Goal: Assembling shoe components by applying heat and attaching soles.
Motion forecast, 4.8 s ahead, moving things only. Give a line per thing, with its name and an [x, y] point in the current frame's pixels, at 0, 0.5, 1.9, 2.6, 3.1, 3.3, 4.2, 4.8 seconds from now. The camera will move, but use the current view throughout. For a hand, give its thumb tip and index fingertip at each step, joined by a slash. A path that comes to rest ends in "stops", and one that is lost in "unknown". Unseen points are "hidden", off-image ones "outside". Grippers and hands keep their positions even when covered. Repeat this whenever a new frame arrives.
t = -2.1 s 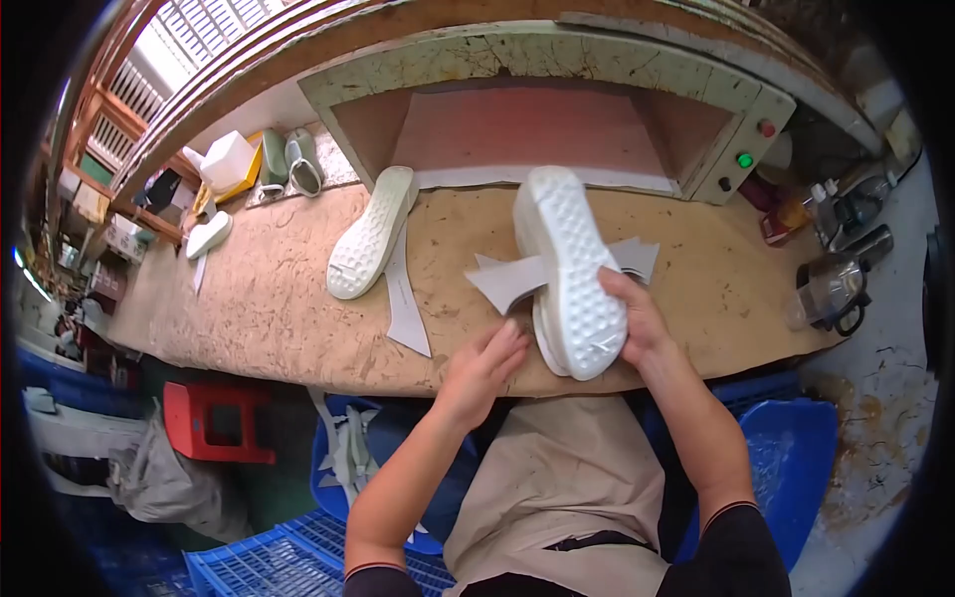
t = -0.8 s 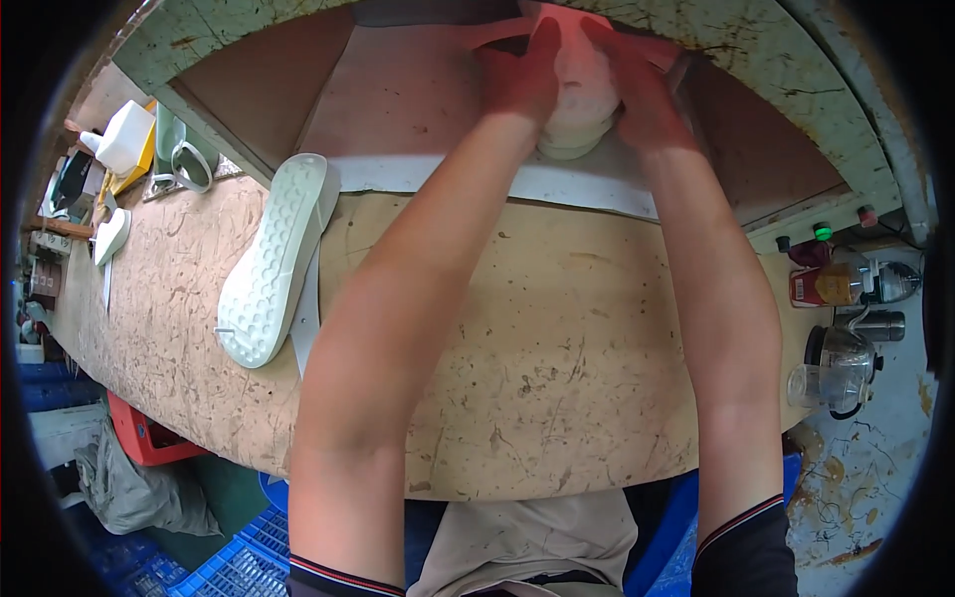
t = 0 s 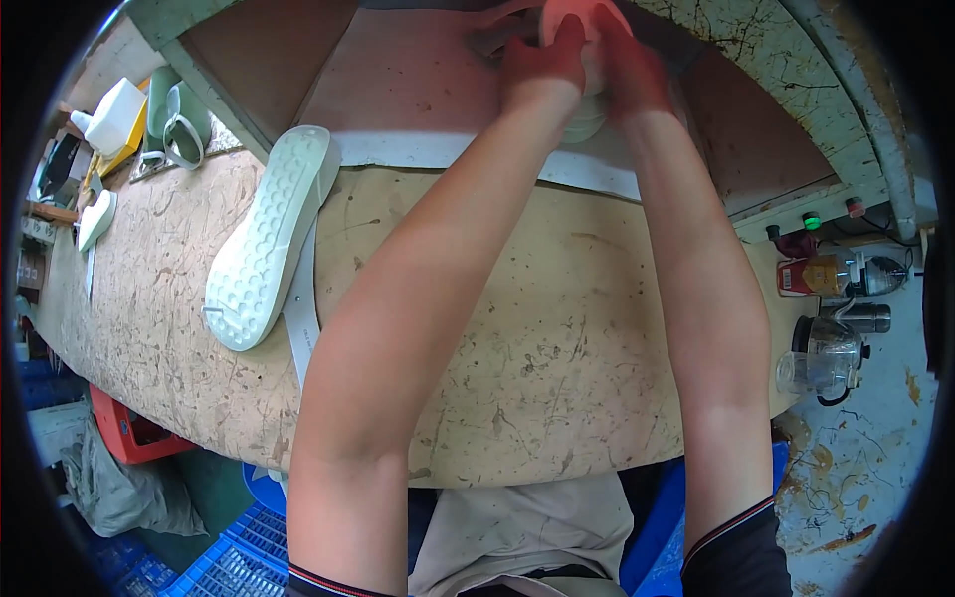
stack of white sandal soles with straps: [583, 63] [580, 89] stops
white sandal with three-ring strap: [270, 239] [270, 239] [487, 594] outside outside outside [474, 574] outside
left hand: [584, 28]/[542, 38] [406, 286]/[366, 224] [475, 588]/[460, 572] [472, 589]/[459, 574] [471, 594]/[460, 579] [469, 596]/[457, 580] [446, 580]/[444, 558] [476, 585]/[494, 550]
right hand: [613, 16]/[603, 31] [642, 115]/[634, 113] [503, 592]/[512, 594] [504, 593]/outside outside outside [476, 589]/[474, 584] [580, 567]/[530, 589]

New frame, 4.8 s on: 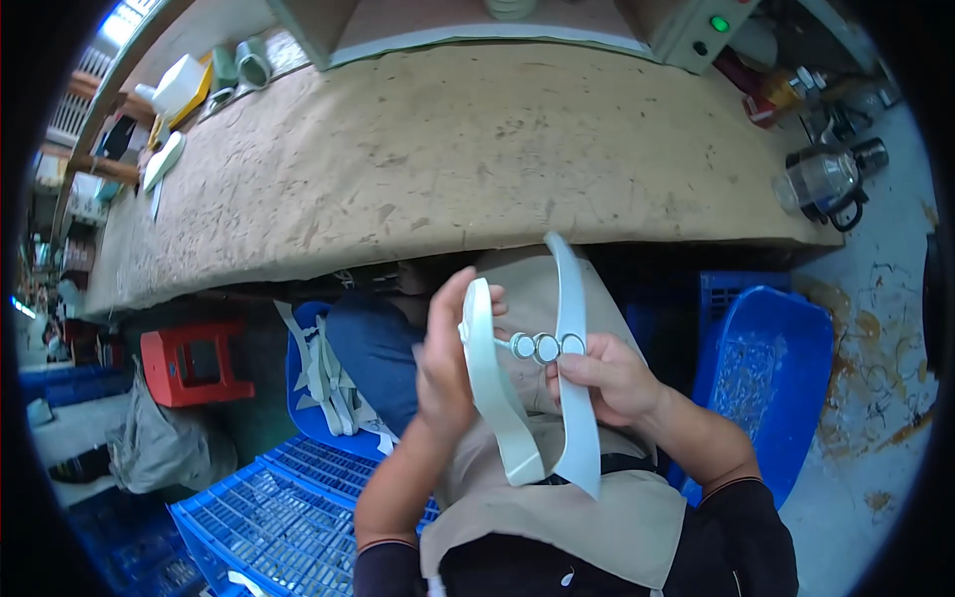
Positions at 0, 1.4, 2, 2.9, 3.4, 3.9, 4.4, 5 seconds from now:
white sandal with three-ring strap: [500, 385] [537, 339] [534, 339] [525, 327] [541, 341] [535, 339] [536, 337] [524, 338]
left hand: [466, 331]/[486, 291] [524, 368]/[523, 378] [525, 396]/[520, 410] [499, 357]/[486, 334] [508, 373]/[502, 358] [519, 367]/[522, 358] [525, 360]/[526, 362] [539, 379]/[537, 375]
right hand: [590, 333]/[541, 380] [563, 352]/[560, 348] [558, 347]/[556, 341] [626, 345]/[617, 336] [575, 371]/[570, 367] [562, 369]/[557, 367] [562, 362]/[558, 366] [577, 400]/[580, 412]

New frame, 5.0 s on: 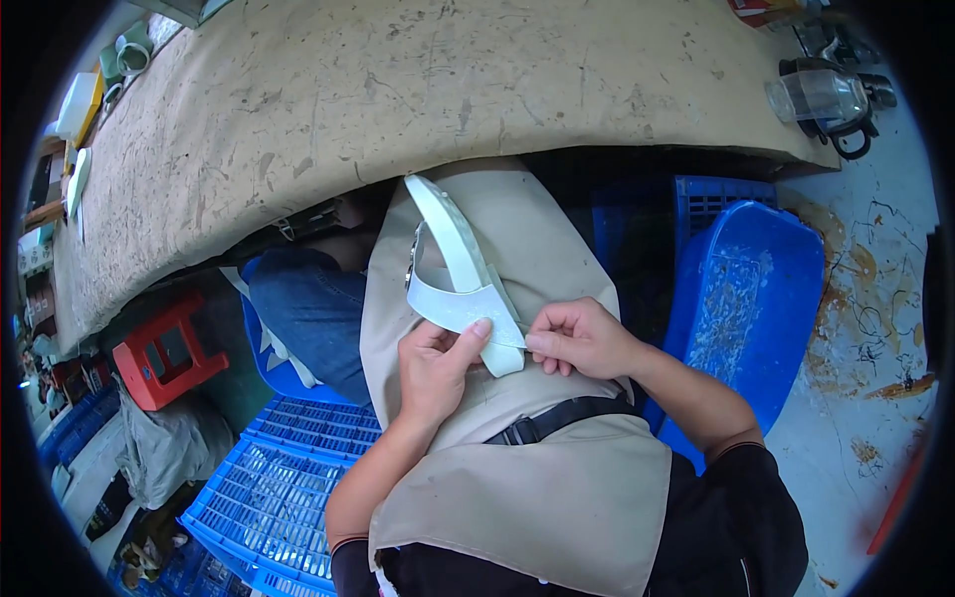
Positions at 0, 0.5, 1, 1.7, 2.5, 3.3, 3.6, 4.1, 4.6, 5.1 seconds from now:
white sandal with three-ring strap: [463, 276] [461, 279] [462, 275] [458, 268] [436, 273] [427, 341] [427, 338] [426, 353] [440, 334] [449, 342]
left hand: [485, 326]/[484, 318] [471, 325]/[473, 315] [468, 312]/[470, 298] [464, 303]/[461, 296] [419, 322]/[426, 289] [384, 304]/[385, 308] [386, 305]/[386, 308] [373, 336]/[366, 330] [457, 347]/[461, 339] [456, 355]/[426, 297]
right hand: [535, 346]/[540, 359] [520, 341]/[529, 350] [532, 337]/[529, 329] [488, 297]/[491, 290] [476, 346]/[482, 281] [497, 350]/[461, 331] [497, 346]/[461, 325] [492, 360]/[482, 252] [486, 358]/[448, 256] [494, 346]/[466, 293]

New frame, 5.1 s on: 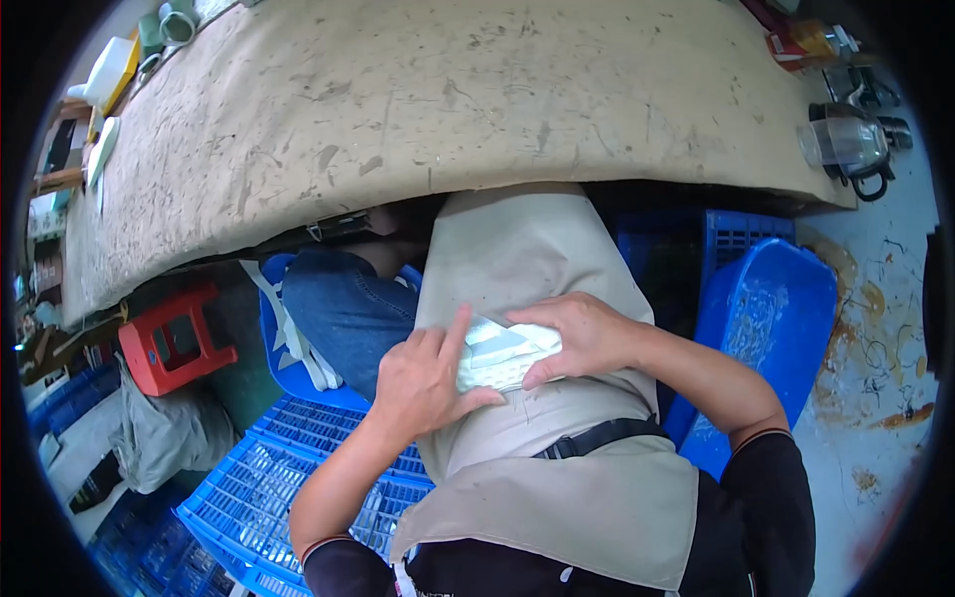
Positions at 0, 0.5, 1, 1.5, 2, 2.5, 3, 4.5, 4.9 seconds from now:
white sandal with three-ring strap: [492, 355] [491, 363] [326, 278] [381, 223] [309, 293] hidden hidden hidden hidden
white sandal with three-ring strap: hidden hidden hidden hidden hidden hidden hidden outside [480, 251]
left hand: [499, 369]/[476, 308] [516, 388]/[480, 332] [286, 352]/[346, 221] [334, 250]/[406, 185] [345, 343]/[374, 237] [208, 427]/[204, 382] [351, 123]/[341, 107] [375, 124]/[361, 105] [432, 335]/[399, 270]
right hand: [535, 363]/[513, 308] [534, 361]/[531, 343] [446, 323]/[433, 249] [455, 318]/[440, 253] [423, 381]/[386, 317] [415, 199]/[386, 158] outside outside [551, 293]/[528, 249]

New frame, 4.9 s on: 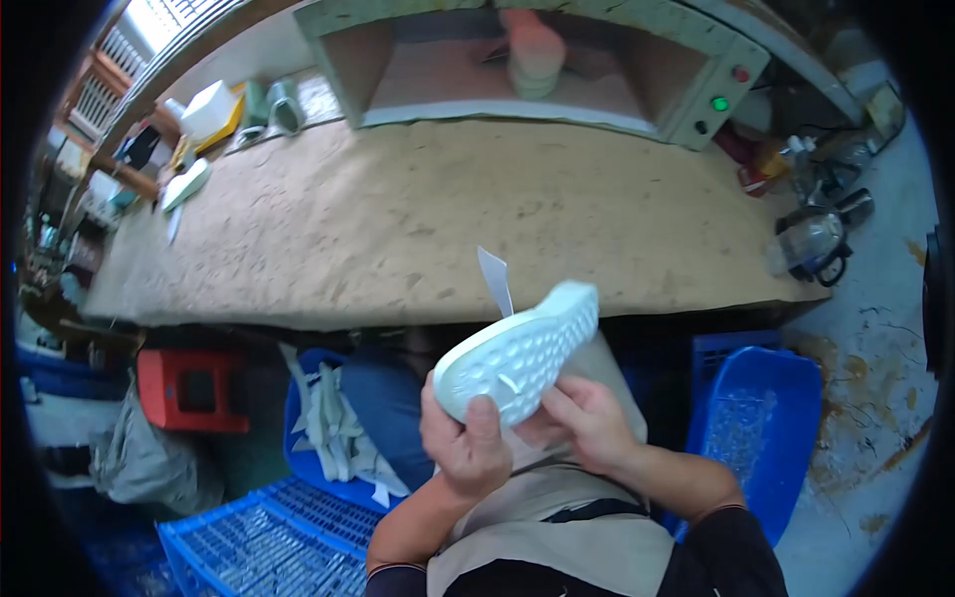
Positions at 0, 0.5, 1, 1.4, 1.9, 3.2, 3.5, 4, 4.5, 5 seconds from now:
white sandal with three-ring strap: [518, 355] [503, 429] [504, 433] [497, 415] [462, 448] [545, 403] [544, 401] [546, 403] [542, 402] [528, 403]
left hand: [491, 395]/[474, 359] [493, 433]/[485, 406] [486, 436]/[477, 410] [477, 422]/[471, 397] [385, 372]/[433, 331] [514, 434]/[519, 435] [526, 430]/[527, 437] [528, 424]/[526, 435] [530, 451]/[522, 463] [519, 415]/[516, 407]
right hand: [559, 384]/[545, 359] [528, 440]/[532, 429] [527, 448]/[530, 443] [505, 444]/[507, 436] [593, 315]/[536, 362] [577, 410]/[568, 408] [568, 416]/[564, 407] [566, 415]/[564, 411] [563, 412]/[561, 409] [618, 370]/[610, 367]

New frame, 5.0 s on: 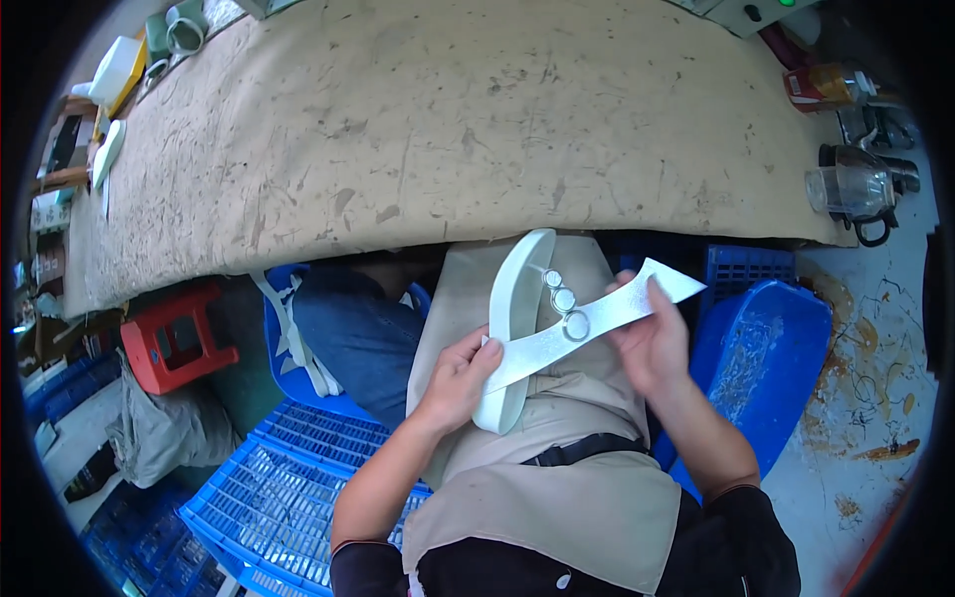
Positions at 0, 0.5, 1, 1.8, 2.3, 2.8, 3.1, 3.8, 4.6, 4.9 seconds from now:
white sandal with three-ring strap: [515, 331] [522, 346] [550, 335] [552, 333] [573, 316] [546, 335] [543, 335] [534, 334] [538, 331] [542, 328]
left hand: [503, 348]/[501, 330] [497, 379]/[499, 364] [531, 404]/[520, 370] [542, 362]/[538, 352] [560, 343]/[551, 336] [528, 379]/[530, 388] [537, 385]/[536, 386] [519, 381]/[523, 380] [528, 349]/[534, 340] [530, 354]/[533, 347]
right hand: [630, 298]/[619, 290] [614, 358]/[598, 338] [579, 379]/[573, 373] [577, 370]/[575, 369] [600, 323]/[580, 328] [569, 384]/[571, 397] [566, 396]/[572, 406] [557, 412]/[557, 419] [559, 373]/[563, 372] [558, 366]/[563, 361]

